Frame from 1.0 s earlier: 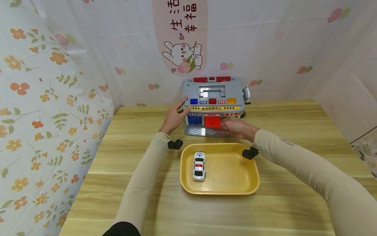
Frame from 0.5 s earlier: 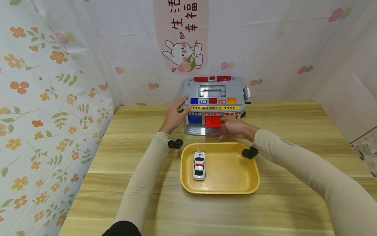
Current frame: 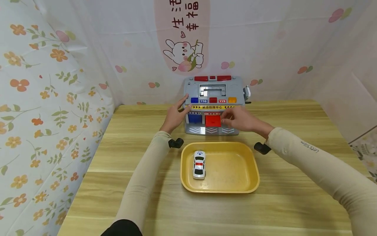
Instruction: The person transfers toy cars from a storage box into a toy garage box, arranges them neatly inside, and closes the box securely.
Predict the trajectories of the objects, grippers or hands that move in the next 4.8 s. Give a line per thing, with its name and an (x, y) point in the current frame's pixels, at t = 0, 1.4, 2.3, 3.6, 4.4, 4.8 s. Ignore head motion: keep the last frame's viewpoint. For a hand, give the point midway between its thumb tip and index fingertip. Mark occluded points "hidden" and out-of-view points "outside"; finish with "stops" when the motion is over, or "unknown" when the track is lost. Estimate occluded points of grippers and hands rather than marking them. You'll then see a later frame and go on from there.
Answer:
right hand: (224, 122) (209, 111) (208, 108) (234, 103) (238, 104) (238, 104)

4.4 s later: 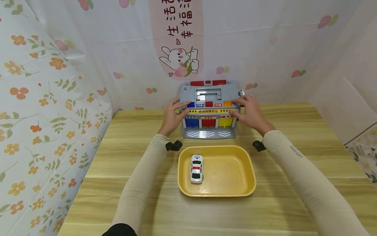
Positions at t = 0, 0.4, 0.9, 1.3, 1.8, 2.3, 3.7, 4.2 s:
white toy police car: (197, 169) (197, 169) (197, 169) (197, 169) (197, 169) (197, 169) (199, 165) (197, 158)
left hand: (192, 106) (192, 106) (193, 106) (191, 106) (181, 124) (198, 157) (208, 173) (206, 162)

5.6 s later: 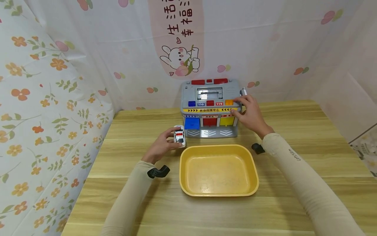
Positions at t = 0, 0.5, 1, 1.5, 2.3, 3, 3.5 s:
white toy police car: (180, 136) (191, 135) (192, 132) hidden hidden hidden hidden
left hand: (183, 137) (193, 135) (195, 130) (194, 126) (196, 126) (182, 115) (192, 114)

